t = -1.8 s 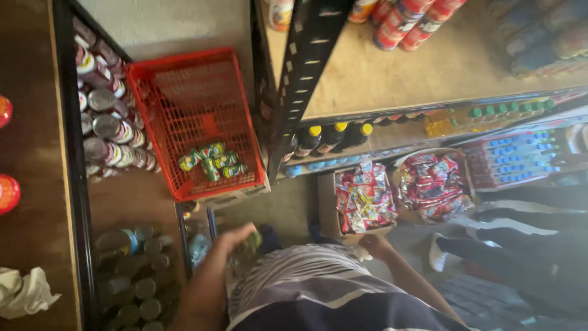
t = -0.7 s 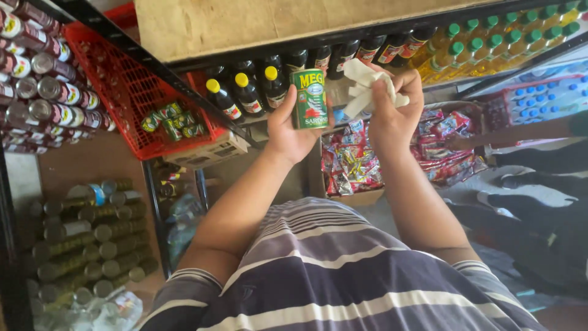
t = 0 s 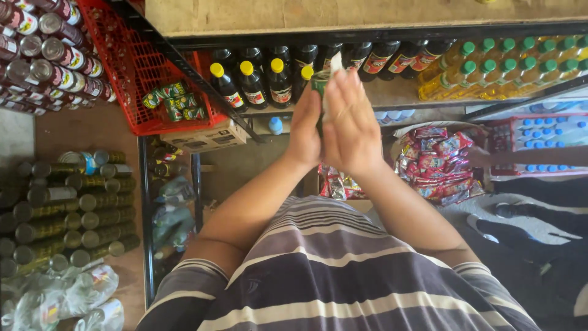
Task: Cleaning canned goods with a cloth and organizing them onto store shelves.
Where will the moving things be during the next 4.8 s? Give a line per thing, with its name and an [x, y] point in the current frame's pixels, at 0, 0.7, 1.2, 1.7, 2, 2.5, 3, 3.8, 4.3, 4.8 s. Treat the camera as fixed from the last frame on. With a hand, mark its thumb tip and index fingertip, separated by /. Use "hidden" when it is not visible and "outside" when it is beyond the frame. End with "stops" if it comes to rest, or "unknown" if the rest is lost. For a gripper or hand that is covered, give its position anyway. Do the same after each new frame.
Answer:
green Mega sardines can: [322, 95] [320, 99] [330, 100] [328, 106] [326, 107] [326, 109] [320, 115] [326, 111] [318, 117] [322, 114]
white wiping cloth: [334, 74] [310, 84] [316, 99] [326, 99] [329, 94] [326, 101] [338, 112] [314, 122] [326, 122] [334, 105]
left hand: [315, 93]/[333, 78] [296, 98]/[321, 89] [308, 99]/[328, 101] [311, 101]/[330, 87] [310, 100]/[333, 88] [297, 91]/[321, 75] [296, 96]/[321, 79] [302, 108]/[331, 86] [289, 105]/[316, 78] [308, 104]/[326, 77]
right hand: [328, 118]/[327, 82] [309, 137]/[303, 101] [318, 154]/[311, 114] [318, 158]/[317, 116] [320, 156]/[324, 98] [319, 155]/[320, 108] [333, 158]/[335, 103] [310, 157]/[310, 114] [312, 166]/[328, 108] [333, 133]/[338, 87]

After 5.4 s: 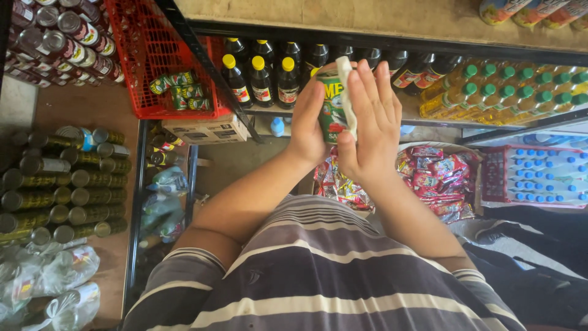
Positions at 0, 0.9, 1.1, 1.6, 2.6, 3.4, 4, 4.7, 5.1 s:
green Mega sardines can: [334, 107] [323, 88] [324, 81] [337, 102] [335, 118] [325, 99] [336, 97] [328, 89] [338, 106]
white wiping cloth: [346, 94] [344, 93] [355, 111] [386, 106] [343, 132] [356, 138] [360, 129] [358, 144] [358, 105]
left hand: [320, 89]/[341, 68] [298, 74]/[322, 68] [298, 66]/[320, 63] [325, 105]/[328, 84] [314, 106]/[335, 93] [312, 105]/[307, 71] [324, 101]/[322, 64] [347, 112]/[323, 61] [354, 123]/[355, 79]
right hand: [340, 127]/[354, 73] [332, 121]/[344, 76] [345, 112]/[346, 89] [390, 103]/[377, 91] [332, 154]/[334, 124] [368, 145]/[357, 114] [382, 130]/[369, 94] [377, 128]/[366, 126] [358, 121]/[358, 104]

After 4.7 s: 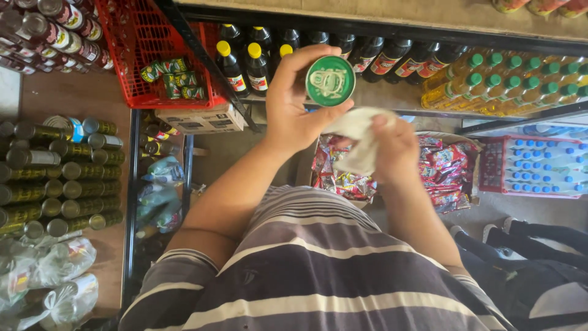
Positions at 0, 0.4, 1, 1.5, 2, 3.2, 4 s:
green Mega sardines can: [330, 82] [340, 100] [332, 93] [336, 95] [339, 95] [346, 107] [347, 103]
white wiping cloth: [358, 138] [361, 100] [357, 92] [348, 115] [355, 118] [372, 133] [356, 141]
left hand: [349, 107]/[325, 52] [357, 118]/[360, 72] [334, 110]/[338, 64] [330, 105]/[339, 68] [330, 109]/[343, 67] [356, 112]/[354, 77] [338, 112]/[356, 76]
right hand: [379, 122]/[367, 119] [361, 118]/[362, 99] [341, 109]/[359, 77] [347, 118]/[347, 116] [352, 109]/[349, 115] [386, 140]/[385, 131] [360, 140]/[348, 122]

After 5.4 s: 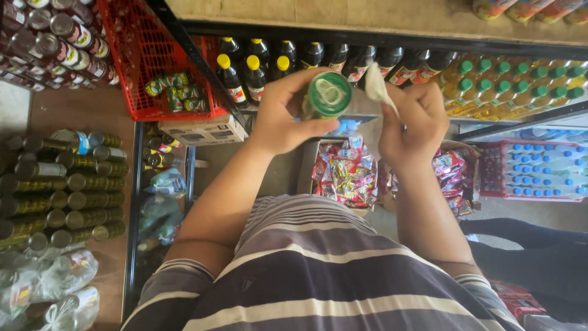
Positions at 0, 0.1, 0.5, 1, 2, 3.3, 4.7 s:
green Mega sardines can: [327, 96] [329, 102] [333, 82] [357, 82] outside outside hidden
white wiping cloth: [378, 89] [378, 80] [360, 85] [342, 39] outside outside [265, 121]
left hand: [340, 132]/[335, 80] [334, 139]/[342, 84] [327, 72]/[339, 66] [356, 106]/[354, 63] outside outside [259, 119]/[249, 87]
right hand: [383, 105]/[377, 91] [376, 96]/[384, 86] [372, 99]/[378, 46] [364, 99]/[385, 64] outside outside [279, 130]/[280, 125]

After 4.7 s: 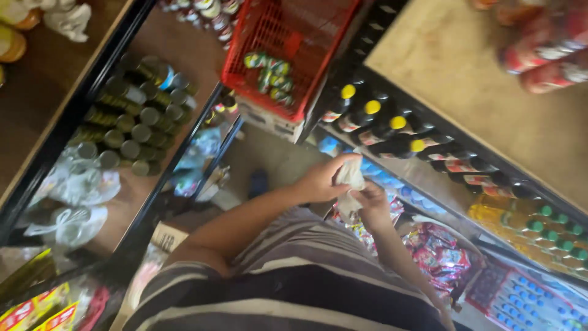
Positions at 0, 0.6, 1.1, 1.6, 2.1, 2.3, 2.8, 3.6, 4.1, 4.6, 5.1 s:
white wiping cloth: [349, 184] [356, 280] [340, 259] [321, 235] [364, 133] [370, 155] [398, 236] [484, 273] [453, 263] [476, 279] [476, 278]
green Mega sardines can: [255, 60] [255, 60] [243, 75] [249, 67] [288, 113] [323, 141] [413, 218] [461, 250] [474, 270] [472, 276] [469, 284]
left hand: [350, 188]/[359, 155] [241, 78]/[242, 78] [245, 76]/[247, 84] [252, 73]/[260, 69] [285, 101]/[309, 96] [318, 132]/[341, 117] [401, 207]/[427, 197] [470, 266]/[475, 222] [455, 258]/[489, 242] [466, 284]/[479, 245] [462, 279]/[477, 256]
right hand: [352, 192]/[356, 189] [367, 286]/[368, 281] unknown

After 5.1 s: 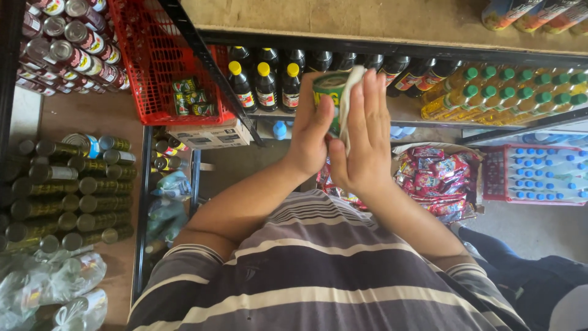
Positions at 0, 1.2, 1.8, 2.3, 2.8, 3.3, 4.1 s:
white wiping cloth: [349, 103] [248, 66] [212, 61] [208, 72] [211, 77] [263, 89] [323, 89]
green Mega sardines can: [331, 104] [256, 94] [210, 80] [199, 82] [216, 68] [262, 68] [329, 81]
left hand: [324, 104]/[337, 84] [236, 80]/[261, 64] [187, 64]/[222, 43] [176, 53]/[215, 37] [193, 55]/[217, 56] [238, 61]/[265, 42] [310, 79]/[339, 53]
right hand: [335, 140]/[354, 85] [264, 124]/[250, 67] [219, 111]/[212, 56] [215, 118]/[206, 72] [213, 110]/[204, 75] [266, 120]/[269, 83] [324, 122]/[326, 84]

